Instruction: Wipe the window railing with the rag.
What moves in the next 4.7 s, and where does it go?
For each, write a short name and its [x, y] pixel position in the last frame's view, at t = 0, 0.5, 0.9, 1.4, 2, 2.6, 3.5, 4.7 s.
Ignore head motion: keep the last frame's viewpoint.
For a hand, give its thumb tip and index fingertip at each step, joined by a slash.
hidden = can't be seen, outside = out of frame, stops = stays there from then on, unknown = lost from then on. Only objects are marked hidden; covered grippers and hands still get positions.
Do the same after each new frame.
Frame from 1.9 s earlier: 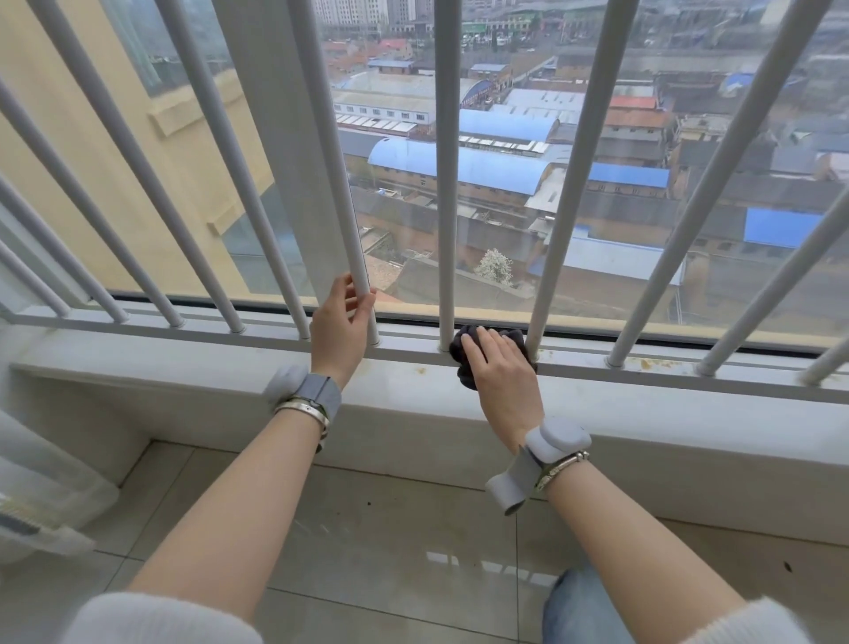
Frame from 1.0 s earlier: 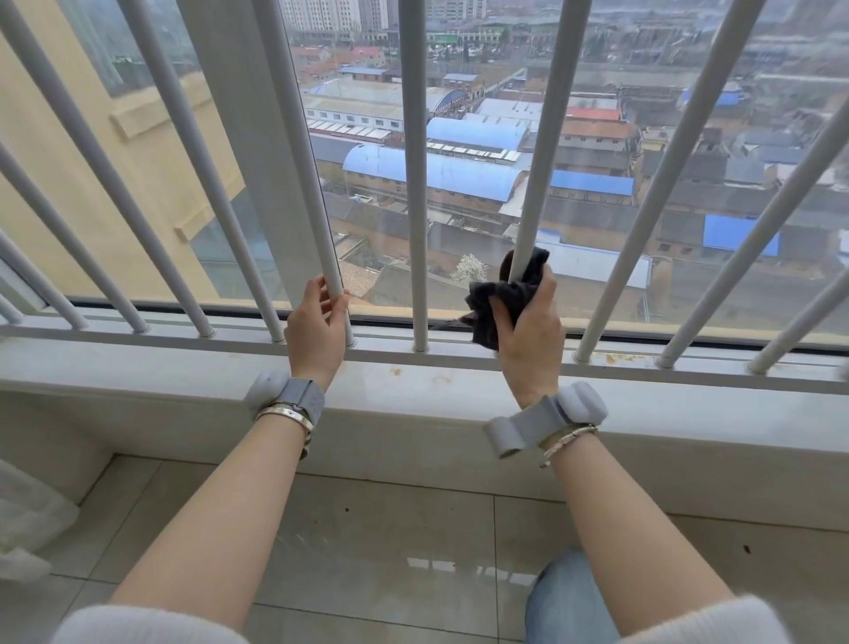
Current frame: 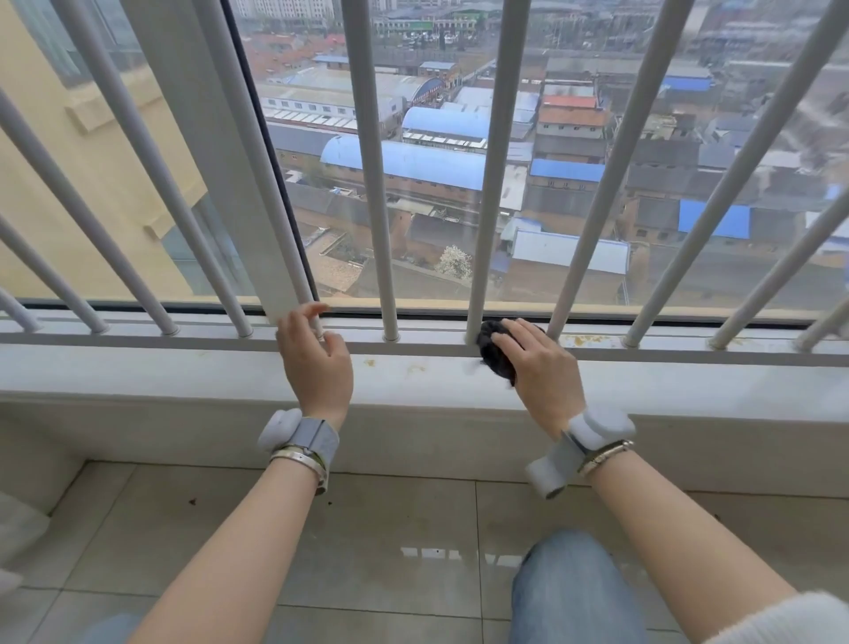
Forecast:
black rag: [496, 348] [510, 347] [516, 347] [614, 313] [550, 333] [599, 271] outside [640, 68]
left hand: [324, 332]/[323, 309] [400, 305]/[396, 304] [401, 305]/[395, 305] [400, 305]/[393, 308] [400, 305]/[394, 307] [392, 92]/[347, 25] outside [525, 35]/outside
right hand: [519, 362]/[504, 342] [530, 354]/[509, 336] [541, 361]/[510, 341] [610, 312]/[650, 276] [557, 336]/[581, 320] [592, 265]/[645, 228] outside [617, 110]/outside

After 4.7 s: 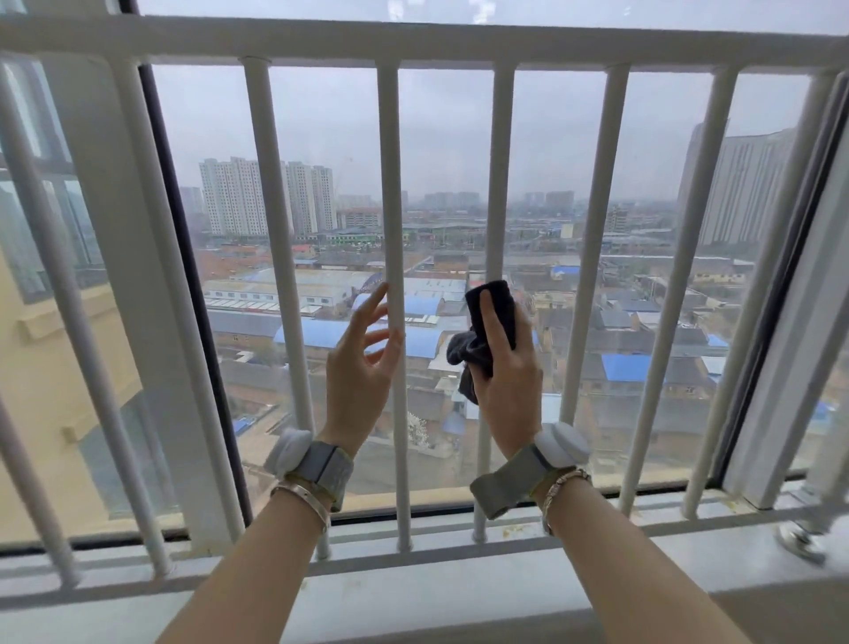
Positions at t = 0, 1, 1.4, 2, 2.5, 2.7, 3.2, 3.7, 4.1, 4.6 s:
black rag: [482, 337] [508, 507] [519, 532] [558, 559] [546, 519] [557, 534] [578, 545] [685, 538] [619, 486] [642, 525]
left hand: [402, 330]/[381, 282] [416, 505]/[408, 480] [416, 504]/[406, 483] [403, 512]/[403, 489] [484, 480]/[482, 464] [485, 482]/[482, 465] [487, 487]/[480, 460] [525, 546]/[519, 528] [565, 485]/[554, 458] [560, 478]/[555, 465]
right hand: [477, 357]/[483, 295] [515, 536]/[512, 474] [523, 560]/[510, 521] [562, 541]/[565, 507] [532, 507]/[560, 491] [568, 560]/[567, 518] [607, 586]/[578, 523] [676, 542]/[706, 517] [608, 481]/[645, 470] [657, 537]/[639, 503]

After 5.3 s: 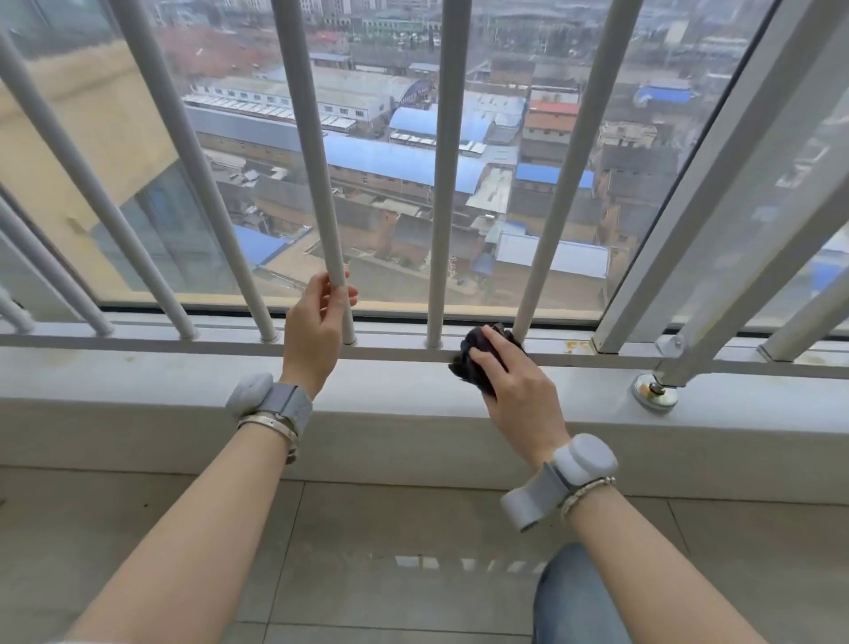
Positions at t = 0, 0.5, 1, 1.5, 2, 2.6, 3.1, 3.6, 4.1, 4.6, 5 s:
black rag: [479, 356] [426, 320] [432, 334] [556, 297] [506, 339] [506, 335] [554, 354] [555, 351] [592, 301] [582, 140] [581, 148]
left hand: [338, 284]/[348, 273] [339, 285]/[348, 279] [339, 284]/[351, 277] [426, 261]/[407, 220] [460, 224]/[444, 198] [447, 231]/[438, 210] [447, 232]/[438, 208] [451, 231]/[442, 207] [474, 145]/[442, 80] [473, 46]/[456, 22] [477, 54]/[457, 12]
right hand: [483, 379]/[478, 352] [427, 309]/[438, 287] [428, 329]/[423, 313] [553, 281]/[585, 253] [494, 325]/[538, 280] [497, 312]/[533, 282] [563, 361]/[551, 320] [559, 365]/[547, 327] [585, 272]/[609, 240] [572, 99]/[616, 40] [569, 107]/[563, 55]

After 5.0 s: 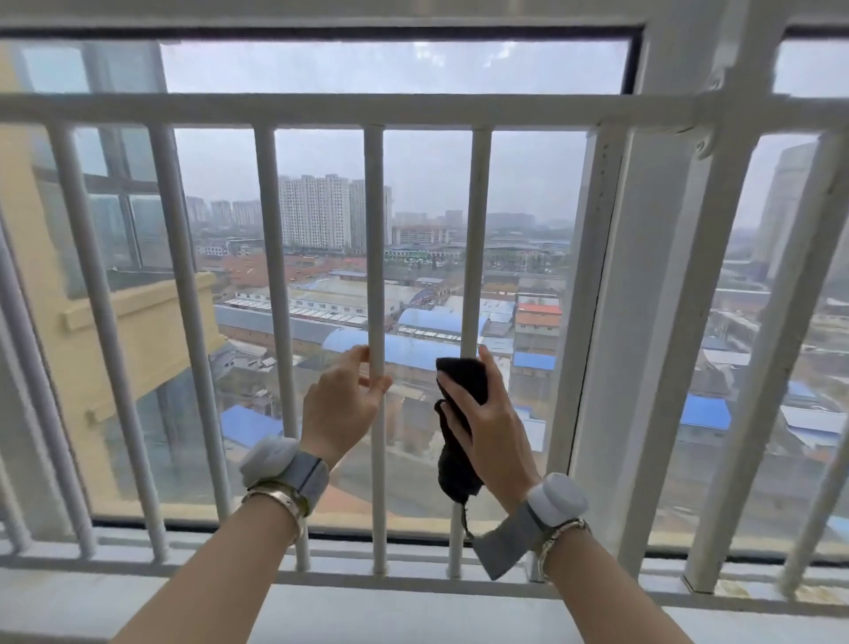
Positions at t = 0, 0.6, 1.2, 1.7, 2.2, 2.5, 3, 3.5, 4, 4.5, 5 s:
black rag: [459, 425] [459, 349] [474, 202] [463, 214] [470, 248] [462, 287] [479, 383] [521, 346] [615, 209] [600, 248] [599, 287]
left hand: [392, 373]/[381, 351] [383, 253]/[360, 189] [385, 253]/[364, 190] [388, 255]/[367, 191] [384, 255]/[358, 200] [379, 258]/[359, 209] [384, 279]/[364, 227] [440, 270]/[444, 228] [491, 217]/[469, 156] [492, 218]/[468, 166] [491, 303]/[468, 245]
right hand: [448, 402]/[442, 372] [445, 314]/[463, 271] [470, 140]/[477, 122] [462, 158]/[470, 141] [462, 196]/[470, 179] [452, 246]/[466, 226] [460, 343]/[464, 331] [509, 315]/[503, 289] [610, 148]/[604, 132] [594, 189]/[592, 172] [581, 234]/[584, 223]

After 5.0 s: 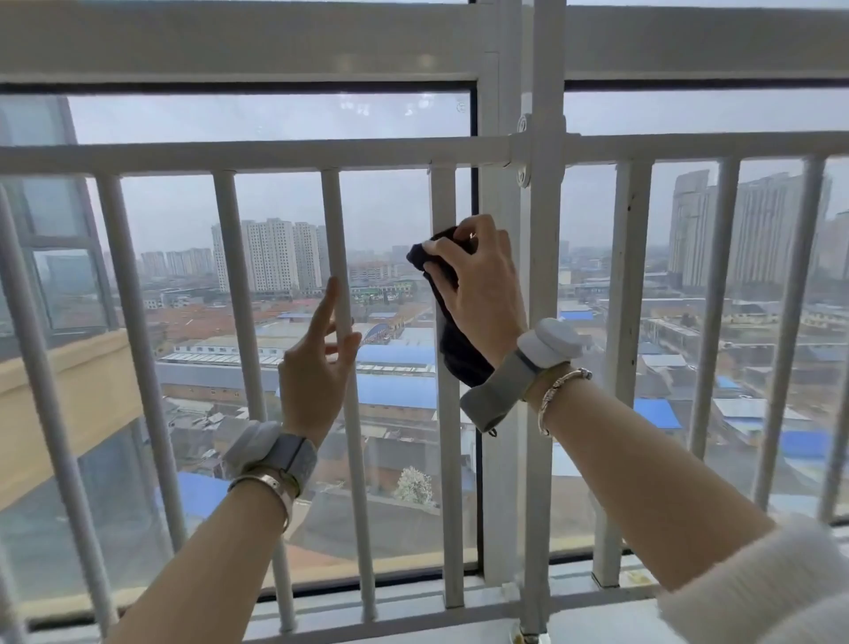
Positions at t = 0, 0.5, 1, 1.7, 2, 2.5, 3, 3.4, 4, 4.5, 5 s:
black rag: [455, 308] [466, 463] [464, 551] [479, 615] [472, 601] outside [556, 410] [573, 244] [554, 248] [566, 330] [552, 424]
left hand: [361, 333]/[328, 279] [362, 398]/[330, 341] [372, 469]/[338, 420] [369, 495]/[340, 443] [370, 525]/[356, 483] [371, 535]/[365, 526] [432, 402]/[418, 370] [470, 283]/[420, 230] [467, 283]/[422, 237] [464, 322]/[426, 281] [462, 360]/[429, 318]
right hand: [431, 261]/[433, 252] [437, 425]/[437, 407] [447, 531]/[438, 498] [461, 583]/[446, 576] [458, 566]/[452, 554] [485, 618]/[471, 611] [553, 359]/[556, 343] [579, 196]/[571, 182] [548, 198]/[539, 185] [546, 297]/[527, 280] [550, 399]/[517, 378]

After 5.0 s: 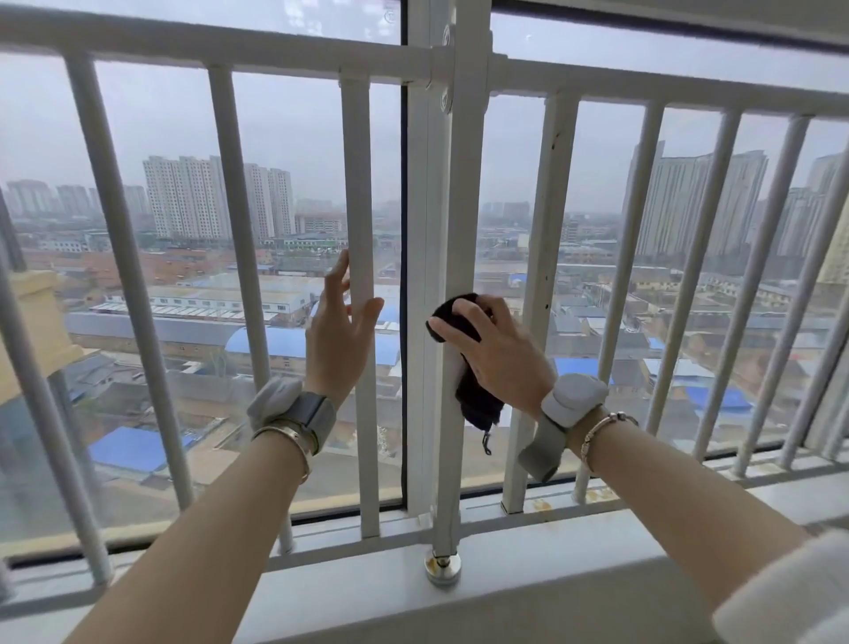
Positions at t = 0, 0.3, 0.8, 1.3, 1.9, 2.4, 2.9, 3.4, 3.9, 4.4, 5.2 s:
black rag: [467, 361] [472, 274] [455, 413] [454, 409] [451, 388] [449, 517] [454, 520] [449, 567] [453, 583] [437, 570] [424, 614]
left hand: [378, 294]/[345, 249] [376, 296]/[345, 252] [382, 383]/[350, 339] [382, 410]/[349, 366] [383, 419]/[346, 378] [382, 454]/[350, 410] [383, 469]/[354, 430] [382, 487]/[356, 447] stops
right hand: [467, 337]/[436, 316] [471, 246]/[448, 220] [450, 410]/[437, 392] [437, 398]/[436, 383] [436, 381]/[440, 368] [456, 503]/[433, 490] [460, 521]/[446, 502] [450, 537]/[444, 523] [460, 558]/[453, 542] [436, 522]/[426, 504] [437, 531]/[425, 537]

